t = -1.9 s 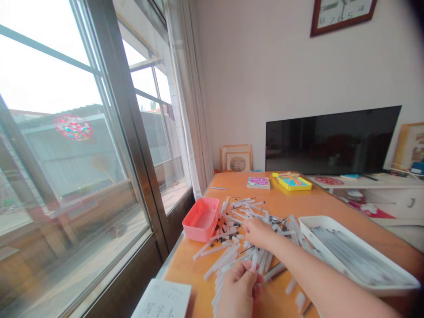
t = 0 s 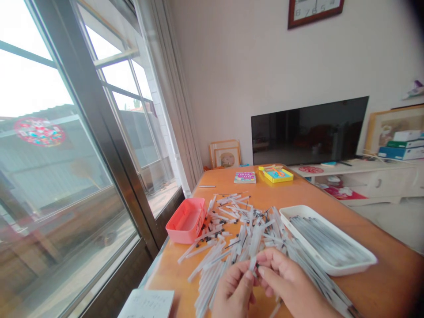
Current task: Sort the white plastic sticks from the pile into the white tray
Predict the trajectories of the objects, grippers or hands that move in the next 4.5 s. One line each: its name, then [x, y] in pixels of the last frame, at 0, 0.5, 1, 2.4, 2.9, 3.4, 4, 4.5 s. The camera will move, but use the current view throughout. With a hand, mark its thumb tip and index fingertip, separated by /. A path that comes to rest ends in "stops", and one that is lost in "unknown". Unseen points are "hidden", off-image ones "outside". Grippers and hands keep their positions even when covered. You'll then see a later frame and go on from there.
translucent white pen barrel: [252, 267] [253, 268] [256, 270] [260, 277] stops
left hand: [253, 273]/[259, 272] [253, 273]/[256, 274] [258, 276]/[259, 277] [260, 287]/[262, 282] [260, 288]/[266, 290] [258, 287]/[262, 286] [258, 286]/[261, 288] [258, 285]/[258, 281]
right hand: [258, 269]/[256, 266] [268, 258]/[263, 256] [266, 264]/[260, 262] [263, 265]/[277, 282] [264, 264]/[274, 282] stops

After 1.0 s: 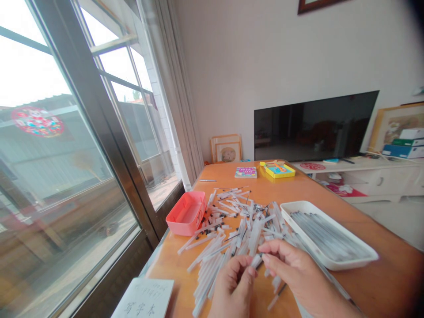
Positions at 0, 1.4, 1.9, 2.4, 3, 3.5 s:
translucent white pen barrel: [255, 262] [259, 269] stops
left hand: [257, 269]/[258, 269] [259, 279]/[261, 274] [259, 280]/[265, 281] [257, 278]/[261, 277] [257, 278]/[260, 279] [257, 277]/[257, 273]
right hand: [265, 257]/[259, 254] [263, 258]/[276, 275] [264, 257]/[273, 274] stops

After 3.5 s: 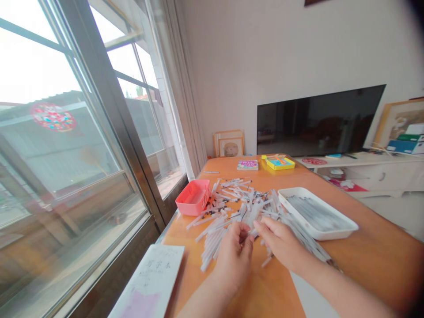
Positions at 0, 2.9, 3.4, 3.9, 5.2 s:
right hand: [257, 223]/[265, 237] [263, 217]/[271, 230] [263, 217]/[269, 231] [264, 215]/[269, 230] [258, 216]/[263, 229]

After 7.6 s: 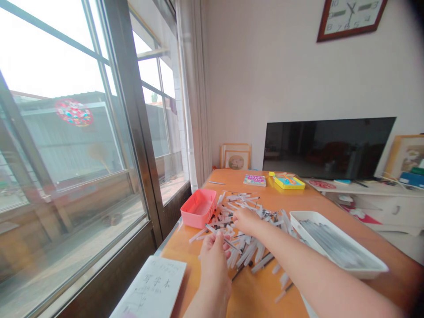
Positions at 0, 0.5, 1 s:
small translucent pen cap: hidden [243, 213] [270, 254]
left hand: [223, 229]/[223, 237] [224, 229]/[224, 237] [233, 229]/[230, 239]
right hand: [234, 222]/[235, 221] [243, 222]/[240, 219] [277, 254]/[277, 256]

